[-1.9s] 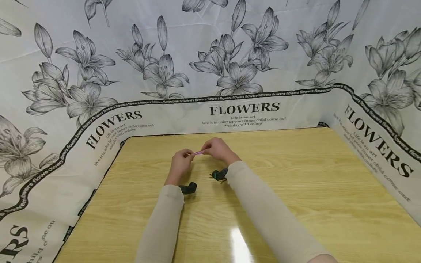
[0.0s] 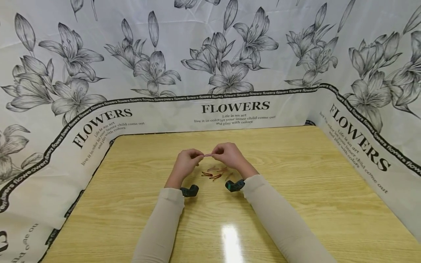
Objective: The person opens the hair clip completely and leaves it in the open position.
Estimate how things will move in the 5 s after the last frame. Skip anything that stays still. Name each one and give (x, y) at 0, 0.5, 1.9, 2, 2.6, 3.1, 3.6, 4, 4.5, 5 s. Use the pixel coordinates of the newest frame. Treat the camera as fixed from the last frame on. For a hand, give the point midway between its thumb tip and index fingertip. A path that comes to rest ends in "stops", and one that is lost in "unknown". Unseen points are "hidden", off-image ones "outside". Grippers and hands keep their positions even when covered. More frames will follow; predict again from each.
pink hair clip: (207, 155) (211, 157) (212, 157) (212, 157) (213, 159) (214, 160) (214, 160) stops
left hand: (210, 155) (213, 157) (215, 157) (215, 157) (216, 158) (216, 159) (216, 160) stops
right hand: (218, 155) (222, 157) (223, 157) (223, 158) (224, 159) (224, 159) (224, 159) (225, 159) (225, 160) (226, 163)

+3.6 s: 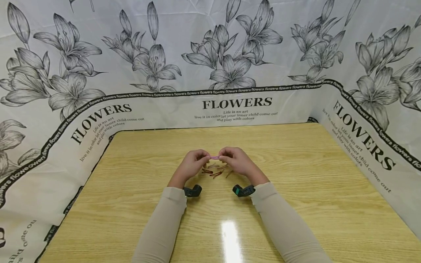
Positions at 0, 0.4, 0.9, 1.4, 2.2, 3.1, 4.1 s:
pink hair clip: (214, 158) (215, 157) (215, 158) (215, 161) (214, 166) (214, 175) (214, 179)
left hand: (217, 157) (217, 157) (217, 158) (218, 159) (217, 165) (216, 173) (217, 179)
right hand: (225, 157) (226, 157) (226, 157) (227, 160) (225, 169) (226, 174) (226, 178)

